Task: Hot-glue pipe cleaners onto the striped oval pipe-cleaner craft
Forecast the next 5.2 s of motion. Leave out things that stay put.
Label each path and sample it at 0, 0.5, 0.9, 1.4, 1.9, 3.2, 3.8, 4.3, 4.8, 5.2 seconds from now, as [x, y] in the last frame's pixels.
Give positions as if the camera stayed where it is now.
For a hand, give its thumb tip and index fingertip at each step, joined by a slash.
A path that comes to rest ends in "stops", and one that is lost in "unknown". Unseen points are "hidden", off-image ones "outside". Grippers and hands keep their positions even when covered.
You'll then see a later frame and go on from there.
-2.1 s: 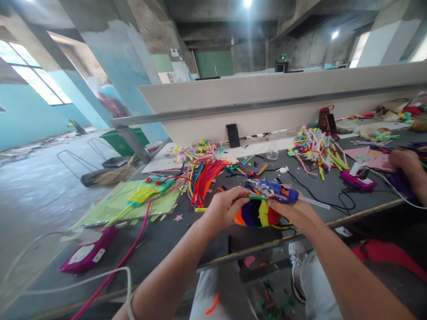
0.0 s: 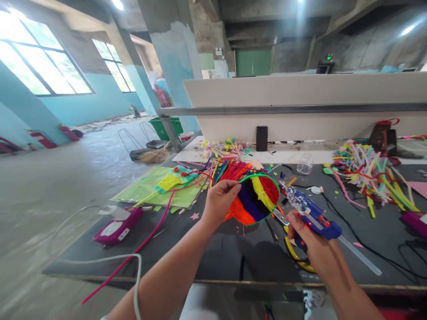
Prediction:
striped oval pipe-cleaner craft: [253, 198] [259, 206] [260, 208] [260, 209] [261, 210] [263, 213] [260, 210] [261, 209] [258, 201] [261, 204]
blue hot glue gun: [312, 213] [304, 219] [305, 221] [305, 222] [304, 223] [286, 225] [297, 223] [306, 221] [306, 224] [313, 223]
left hand: [241, 186]/[240, 185] [247, 194]/[247, 194] [247, 196]/[248, 194] [248, 198]/[249, 196] [250, 199]/[251, 197] [252, 202]/[254, 200] [249, 199]/[249, 198] [249, 198]/[249, 197] [248, 204]/[251, 200] [253, 215]/[260, 209]
right hand: [290, 212]/[289, 227] [286, 218]/[285, 226] [285, 219]/[286, 234] [283, 223]/[285, 234] [283, 221]/[285, 236] [267, 225]/[273, 234] unknown

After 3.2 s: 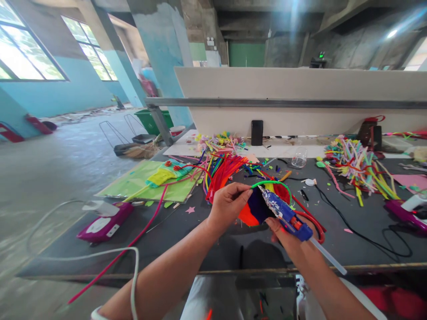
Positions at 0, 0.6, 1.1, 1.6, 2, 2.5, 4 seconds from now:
striped oval pipe-cleaner craft: [262, 204] [259, 201] [259, 199] [258, 191] [259, 195] [261, 199] [233, 256]
blue hot glue gun: [285, 214] [295, 212] [303, 210] [304, 213] [310, 211] [299, 217] [303, 226]
left hand: [251, 193]/[252, 191] [248, 190]/[248, 189] [248, 189]/[248, 188] [247, 195]/[250, 191] [252, 206]/[258, 200] [255, 209]/[260, 202] [238, 210]/[234, 211]

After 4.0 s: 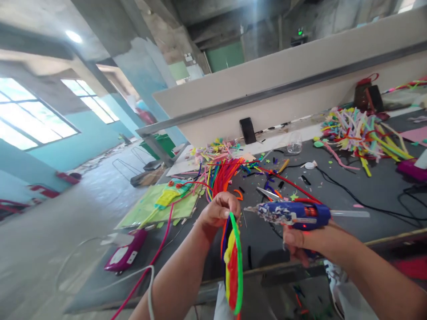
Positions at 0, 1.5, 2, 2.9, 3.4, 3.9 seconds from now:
striped oval pipe-cleaner craft: [232, 260] [218, 265] [219, 265] [221, 267] [219, 262] [220, 259]
blue hot glue gun: [292, 215] hidden [273, 236] [270, 223] [283, 224] [283, 228]
left hand: [229, 214]/[229, 215] [222, 213]/[220, 216] [221, 214]/[221, 217] [222, 216]/[222, 219] [218, 213]/[219, 215] [216, 212]/[219, 213]

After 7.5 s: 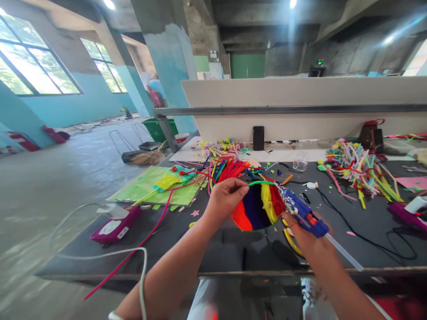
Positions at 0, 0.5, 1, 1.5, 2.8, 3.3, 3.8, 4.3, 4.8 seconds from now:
striped oval pipe-cleaner craft: [257, 206] [260, 211] [261, 214] [261, 214] [261, 217] [261, 217] [262, 216] [259, 212] [259, 202]
blue hot glue gun: [303, 212] [290, 214] [287, 217] [285, 220] hidden [293, 221] [288, 225] [302, 224] [307, 228]
left hand: [250, 189]/[247, 190] [255, 191]/[253, 193] [255, 194]/[254, 195] [255, 194]/[255, 196] [256, 197]/[256, 198] [257, 197]/[256, 199] [258, 199]/[258, 201] [255, 199]/[256, 201] [255, 209]/[260, 204]

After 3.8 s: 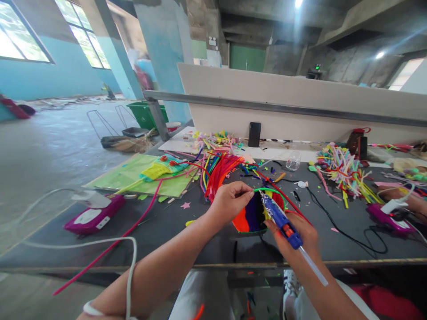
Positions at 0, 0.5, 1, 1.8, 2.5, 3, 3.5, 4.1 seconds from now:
striped oval pipe-cleaner craft: [257, 211] [254, 207] [255, 197] [257, 203] [256, 215] [255, 214] [258, 218] [257, 218]
blue hot glue gun: [282, 220] [295, 220] [299, 224] [301, 215] [297, 219] [307, 216] [304, 215] [300, 214]
left hand: [254, 194]/[253, 196] [251, 194]/[252, 196] [250, 204]/[256, 199] [249, 194]/[251, 194] [254, 194]/[251, 194] stops
right hand: [269, 221]/[273, 223] [280, 220]/[284, 222] [280, 222]/[284, 225] [282, 216]/[287, 220] [280, 220]/[282, 220] [287, 218]/[293, 233] unknown

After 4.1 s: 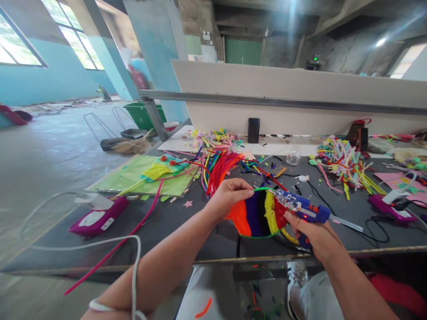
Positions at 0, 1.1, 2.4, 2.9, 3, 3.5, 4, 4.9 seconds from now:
striped oval pipe-cleaner craft: [258, 213] [271, 185] [279, 213] [281, 152] [282, 148] [294, 142] [280, 140] [261, 184]
blue hot glue gun: [301, 207] [312, 208] [344, 198] [340, 202] [339, 203] [335, 207] [332, 209] [311, 220]
left hand: [255, 192]/[252, 193] [261, 169]/[256, 169] [280, 187]/[268, 180] [261, 144]/[251, 153] [265, 142]/[255, 152] [281, 152]/[265, 152] [263, 147]/[258, 139] [250, 175]/[253, 172]
right hand: [284, 212]/[293, 225] [297, 207]/[292, 205] [324, 196]/[324, 195] unknown

